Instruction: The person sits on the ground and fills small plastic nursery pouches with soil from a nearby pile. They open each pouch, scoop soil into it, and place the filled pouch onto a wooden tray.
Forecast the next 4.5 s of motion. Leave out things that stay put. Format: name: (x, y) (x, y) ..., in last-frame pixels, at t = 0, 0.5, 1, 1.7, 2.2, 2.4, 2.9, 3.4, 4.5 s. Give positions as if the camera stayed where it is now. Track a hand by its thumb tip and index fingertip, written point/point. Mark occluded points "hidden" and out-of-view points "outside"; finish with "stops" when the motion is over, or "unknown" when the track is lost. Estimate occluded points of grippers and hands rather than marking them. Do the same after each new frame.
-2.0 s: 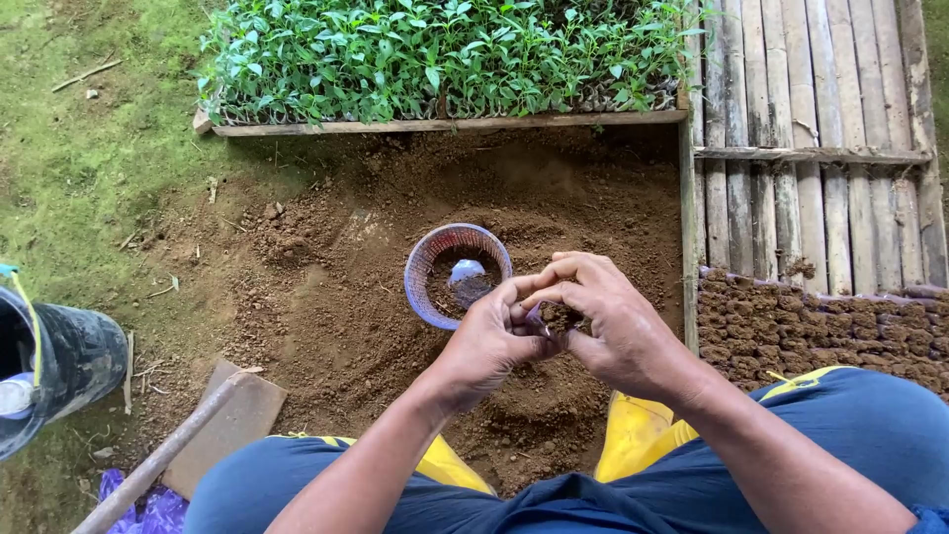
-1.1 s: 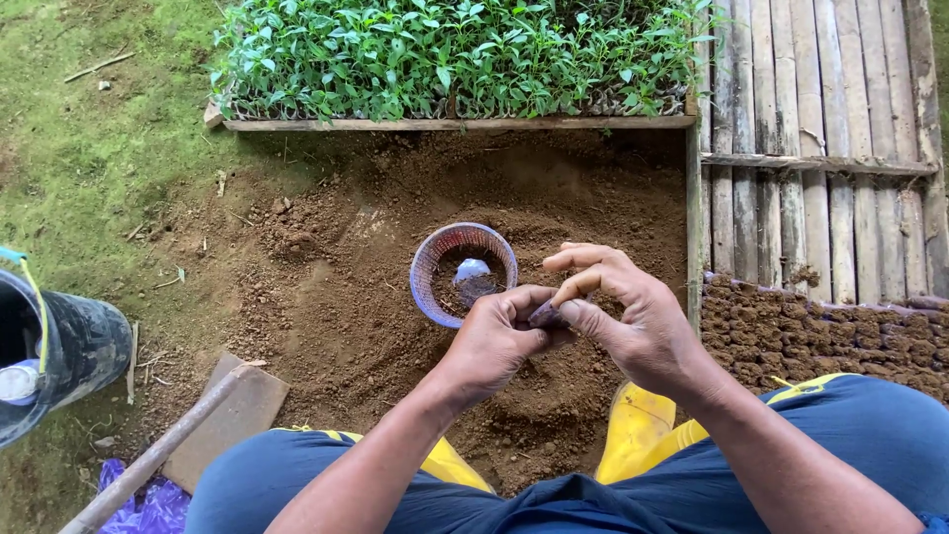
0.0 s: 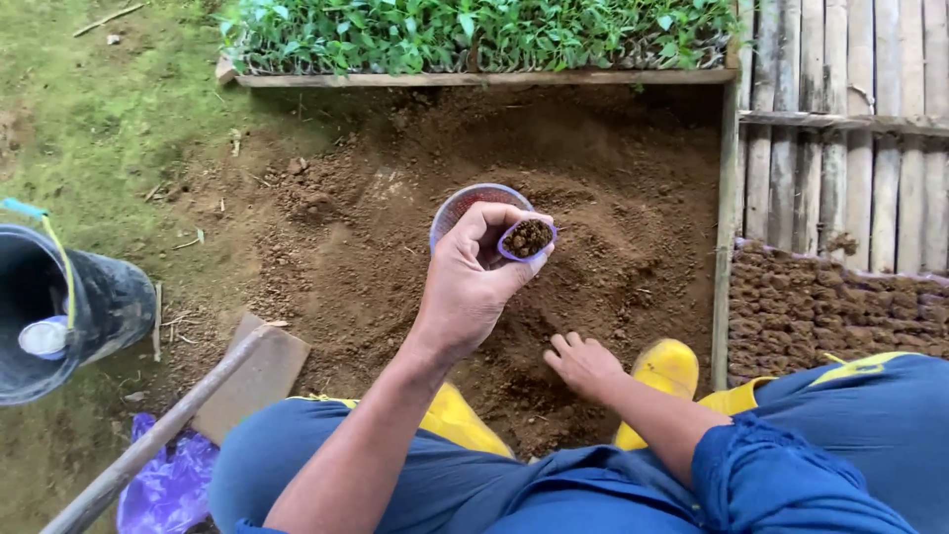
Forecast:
small purple plastic nursery pouch: (526, 239) (528, 241) (586, 261) (598, 269) (586, 249) (588, 242) (599, 253) (602, 270) (934, 216)
left hand: (550, 255)/(533, 217) (555, 263)/(547, 217) (601, 287)/(605, 242) (618, 297)/(616, 275) (606, 272)/(609, 227) (604, 274)/(604, 225) (611, 285)/(619, 228) (590, 300)/(605, 209) (572, 292)/(549, 221)
right hand: (566, 370)/(556, 357) (553, 309)/(572, 331) (704, 147)/(708, 225) (646, 184)/(647, 257) (662, 241)/(600, 221) (667, 262)/(591, 248) (671, 248)/(614, 226) (617, 296)/(600, 248) (906, 226)/(921, 216)

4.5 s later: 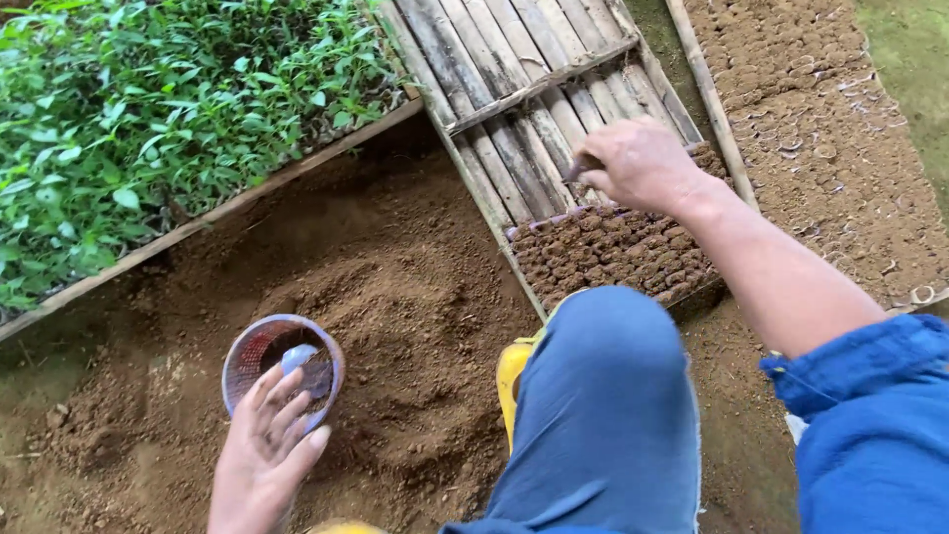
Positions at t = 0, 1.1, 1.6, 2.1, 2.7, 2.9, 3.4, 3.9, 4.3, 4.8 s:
small purple plastic nursery pouch: (580, 172) (596, 193) (597, 192) (599, 197) (598, 200) (605, 201) (605, 201) hidden hidden hidden
left hand: (324, 433)/(279, 367) (347, 454)/(316, 400) (355, 456)/(326, 400) (360, 457)/(331, 404) (357, 459)/(328, 406) (355, 455)/(325, 402) (256, 421)/(276, 429) (227, 467)/(211, 420) (165, 495)/(138, 458) (157, 499)/(133, 458)
right hand: (579, 181)/(586, 165) (604, 191)/(595, 193) (601, 196)/(593, 184) (614, 215)/(593, 204) (619, 210)/(592, 195) (634, 183)/(596, 167) (607, 172)/(613, 175) (435, 243)/(409, 217) (320, 360)/(322, 351) (326, 365)/(330, 351)

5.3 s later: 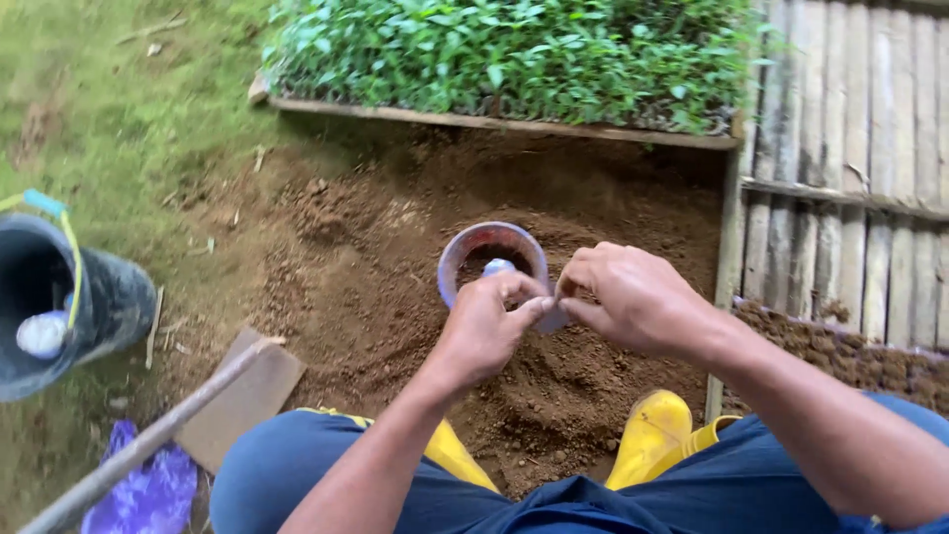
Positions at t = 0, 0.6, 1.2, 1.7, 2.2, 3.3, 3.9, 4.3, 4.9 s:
small purple plastic nursery pouch: (550, 314) (603, 284) (594, 284) (599, 288) (594, 303) (533, 317) (564, 308) (555, 294) (563, 300)
left hand: (551, 306)/(555, 299) (612, 269)/(612, 279) (552, 244)/(593, 264) (581, 284)/(581, 291) (574, 301)/(572, 304) (492, 249)/(522, 257) (565, 293)/(565, 259) (544, 281)/(548, 249) (560, 296)/(560, 298)
right hand: (561, 305)/(569, 302) (601, 272)/(598, 286) (613, 252)/(608, 307) (594, 274)/(600, 326) (671, 234)/(573, 283) (539, 317)/(534, 309) (564, 301)/(562, 309) stops

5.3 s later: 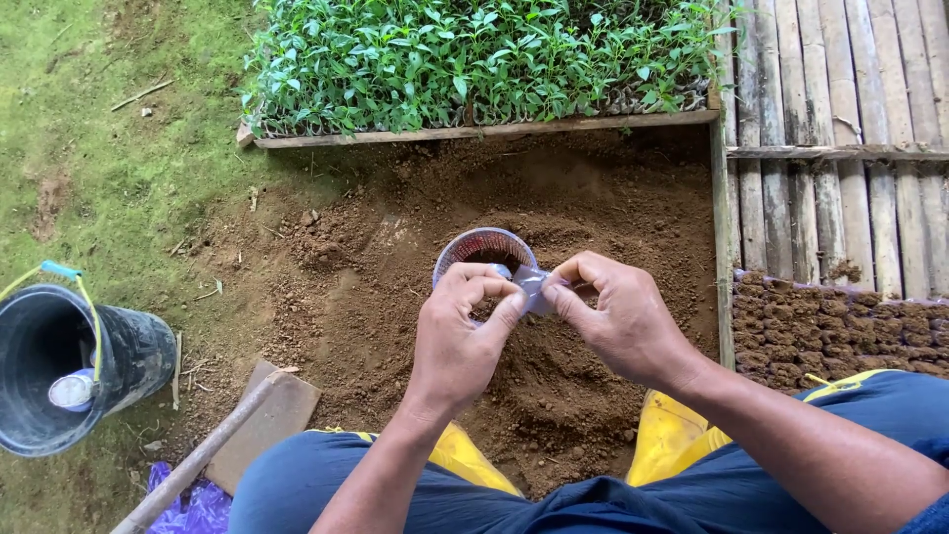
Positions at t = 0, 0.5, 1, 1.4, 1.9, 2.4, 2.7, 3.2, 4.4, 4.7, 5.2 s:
small purple plastic nursery pouch: (532, 289) (532, 307) (533, 303) (529, 290) (476, 307) (460, 312) (490, 299) (571, 325) (608, 332) (607, 335) (583, 312)
left hand: (520, 291)/(524, 297) (530, 301)/(530, 302) (531, 294)/(537, 299) (517, 307)/(523, 284) (479, 332)/(476, 295) (463, 338)/(461, 301) (502, 328)/(496, 289) (576, 355)/(583, 333) (607, 359)/(610, 344) (608, 360)/(609, 341) (580, 346)/(592, 316)
right hand: (544, 286)/(544, 292) (546, 304)/(547, 308) (545, 296)/(544, 303) (542, 294)/(535, 277) (538, 447)/(502, 405) (546, 414)/(551, 411) (549, 360)/(554, 371) (644, 248)/(626, 290) (643, 263)/(641, 316) (642, 268)/(629, 315) (602, 332)/(565, 292)

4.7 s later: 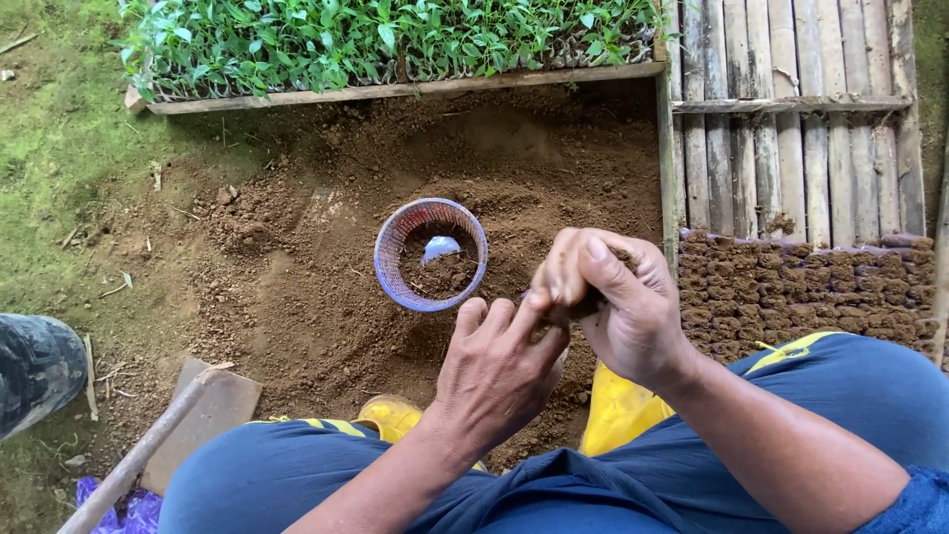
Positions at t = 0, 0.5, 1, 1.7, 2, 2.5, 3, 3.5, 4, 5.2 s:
small purple plastic nursery pouch: (555, 316) (529, 292) (526, 284) (526, 290) (522, 292) (502, 296) (475, 281) (475, 285) (517, 306) (513, 299)
left hand: (556, 342)/(556, 322) (527, 330)/(538, 298) (533, 332)/(514, 264) (542, 314)/(520, 244) (552, 317)/(550, 269) (517, 303)/(535, 270) (496, 295)/(495, 255) (490, 296)/(495, 256) (529, 324)/(538, 288) (524, 327)/(526, 288)
right hand: (585, 251)/(573, 302) (550, 309)/(511, 270) (527, 296)/(516, 277) (537, 294)/(517, 280) (532, 299)/(508, 285) (565, 283)/(503, 266) (527, 362)/(538, 325) (521, 301)/(538, 322) (571, 188)/(583, 268) (545, 271)/(517, 271)

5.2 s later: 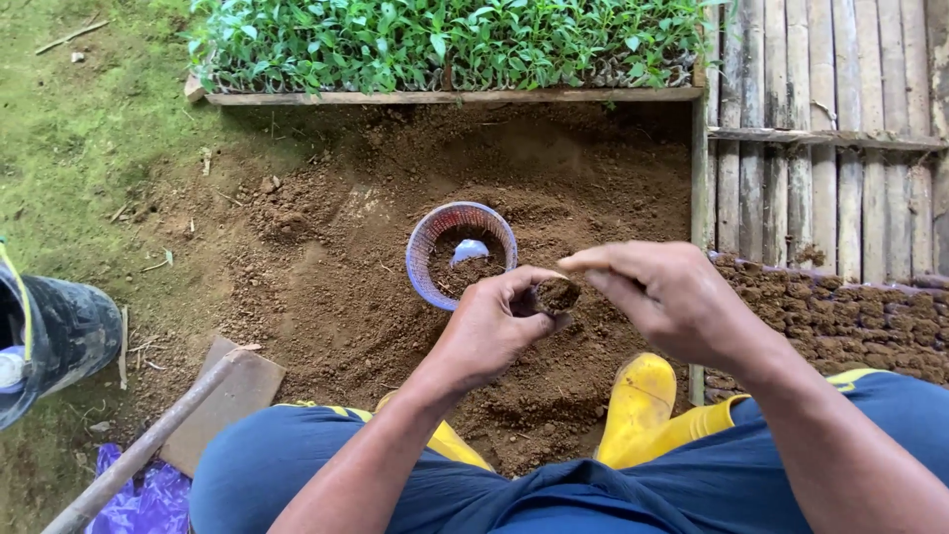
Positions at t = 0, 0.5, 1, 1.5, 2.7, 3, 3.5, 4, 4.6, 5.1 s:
small purple plastic nursery pouch: (553, 295) (537, 299) (540, 302) (569, 296) (591, 279) (580, 281) (581, 294) (581, 306) (924, 247) (851, 274)
left hand: (562, 322)/(567, 286) (565, 322)/(565, 280) (547, 324)/(556, 288) (560, 322)/(573, 277) (586, 302)/(603, 260) (594, 293)/(605, 255) (570, 313)/(591, 241) (589, 336)/(582, 245) (523, 338)/(501, 277) (472, 364)/(462, 317)
right hand: (592, 268)/(563, 267) (605, 317)/(552, 294) (597, 302)/(559, 286) (682, 278)/(641, 251) (617, 288)/(589, 253) (624, 288)/(571, 264) (592, 318)/(588, 273) (593, 319)/(612, 304) (911, 255)/(911, 246) (850, 276)/(858, 263)

